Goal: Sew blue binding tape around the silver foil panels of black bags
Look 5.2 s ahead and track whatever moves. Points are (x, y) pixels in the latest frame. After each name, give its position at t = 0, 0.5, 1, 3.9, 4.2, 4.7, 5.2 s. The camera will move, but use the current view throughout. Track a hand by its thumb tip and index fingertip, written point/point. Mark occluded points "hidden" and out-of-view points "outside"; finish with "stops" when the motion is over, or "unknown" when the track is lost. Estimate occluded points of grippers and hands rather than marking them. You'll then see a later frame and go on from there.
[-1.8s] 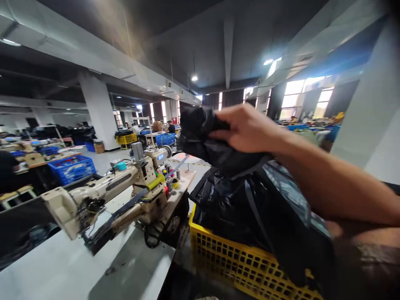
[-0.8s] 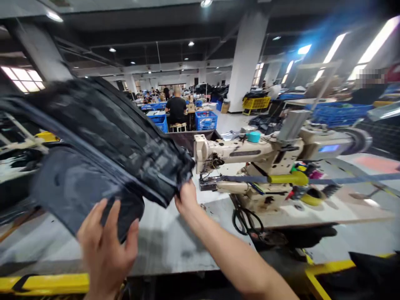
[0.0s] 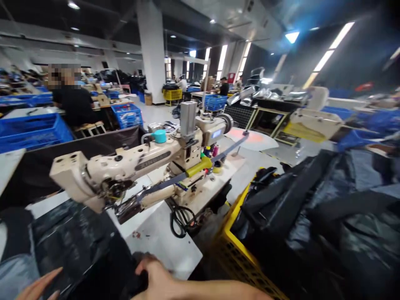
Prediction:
black fabric bag: (72, 254) (71, 276) outside outside outside outside outside
right hand: outside/(136, 275) outside outside (94, 293)/(113, 291) (99, 290)/(113, 290) (111, 277)/(116, 292) (106, 281)/(113, 293)

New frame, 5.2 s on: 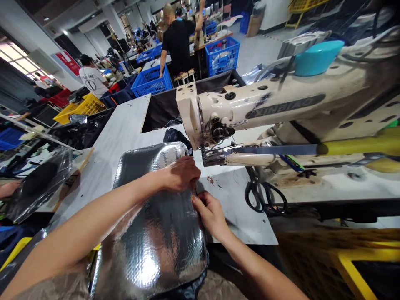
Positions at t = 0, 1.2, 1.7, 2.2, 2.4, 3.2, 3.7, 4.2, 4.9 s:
black fabric bag: (194, 279) (198, 242) (194, 230) (184, 226) (184, 226) (178, 234) (191, 239) (187, 212) (184, 197)
silver foil panel: (155, 227) (178, 192) (173, 178) (166, 168) (166, 170) (164, 172) (167, 169) (166, 158) (162, 149)
right hand: (193, 196)/(196, 205) (203, 164)/(208, 173) (202, 161)/(207, 172) (215, 204)/(214, 197) (216, 206)/(214, 200) (220, 252)/(218, 219) (221, 206)/(214, 201) (210, 180)/(207, 176) (206, 185)/(204, 177)

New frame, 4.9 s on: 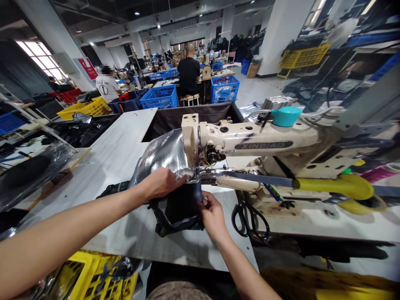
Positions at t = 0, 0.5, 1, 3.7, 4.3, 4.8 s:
black fabric bag: (175, 210) (184, 232) (176, 225) (172, 255) (172, 242) (167, 219)
silver foil panel: (162, 161) (154, 185) (152, 185) (151, 198) (141, 179) (142, 168)
right hand: (197, 200)/(196, 193) (196, 186)/(194, 182) (199, 187)/(199, 193) (205, 229)/(206, 217) (197, 217)/(197, 209) (193, 190)/(194, 182)

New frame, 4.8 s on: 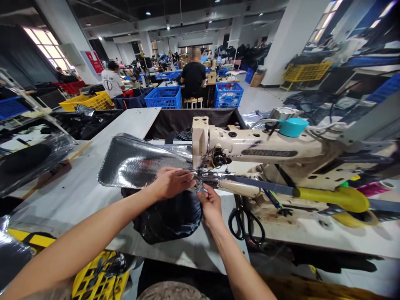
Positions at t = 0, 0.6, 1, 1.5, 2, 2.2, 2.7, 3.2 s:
black fabric bag: (169, 217) (167, 215) (133, 182) (119, 203) (114, 204) (113, 210) (123, 214) (158, 236)
silver foil panel: (147, 165) (150, 165) (147, 211) (157, 226) (164, 215) (162, 214) (162, 212) (168, 184)
left hand: (187, 187)/(194, 183) (173, 184)/(187, 183) (191, 199)/(194, 191) (199, 205)/(194, 207) unknown
right hand: (197, 190)/(197, 183) (199, 203)/(197, 197) (198, 191)/(197, 186) (202, 206)/(200, 190) (200, 195)/(199, 186) (198, 195)/(196, 190) (193, 286)/(192, 248) (197, 239)/(200, 217)

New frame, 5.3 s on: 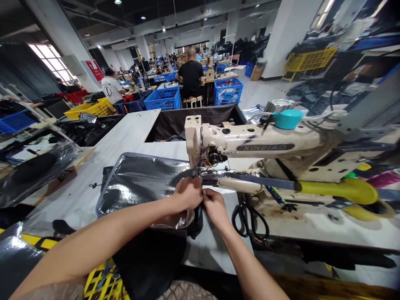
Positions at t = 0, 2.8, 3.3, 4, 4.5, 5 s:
black fabric bag: (150, 254) (117, 244) (153, 239) (148, 216) (132, 201) (145, 225)
silver foil panel: (147, 187) (136, 196) (134, 191) (144, 179) (146, 170) (152, 183)
left hand: (199, 191)/(198, 190) (186, 260)/(214, 222) (187, 213)/(197, 208) (192, 195)/(198, 191) (194, 190)/(196, 188) (187, 194)/(197, 191)
right hand: (201, 195)/(203, 202) (194, 235)/(190, 229) (198, 220)/(199, 198) (195, 202)/(197, 182) (193, 198)/(198, 185) (196, 199)/(200, 187)

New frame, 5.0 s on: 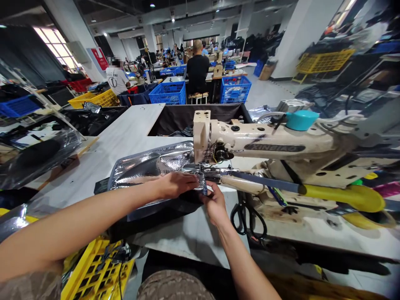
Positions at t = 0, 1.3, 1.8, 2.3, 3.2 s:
black fabric bag: (147, 215) (109, 288) outside outside outside
silver foil panel: (155, 175) (149, 216) (152, 226) (152, 224) (146, 227)
left hand: (189, 188)/(199, 186) (196, 190)/(200, 184) (200, 191)/(200, 193) (198, 192)/(199, 193) (145, 181)/(140, 177)
right hand: (198, 194)/(202, 182) (199, 185)/(200, 190) (203, 188)/(201, 191) (203, 185)/(201, 193) (196, 202)/(198, 214)

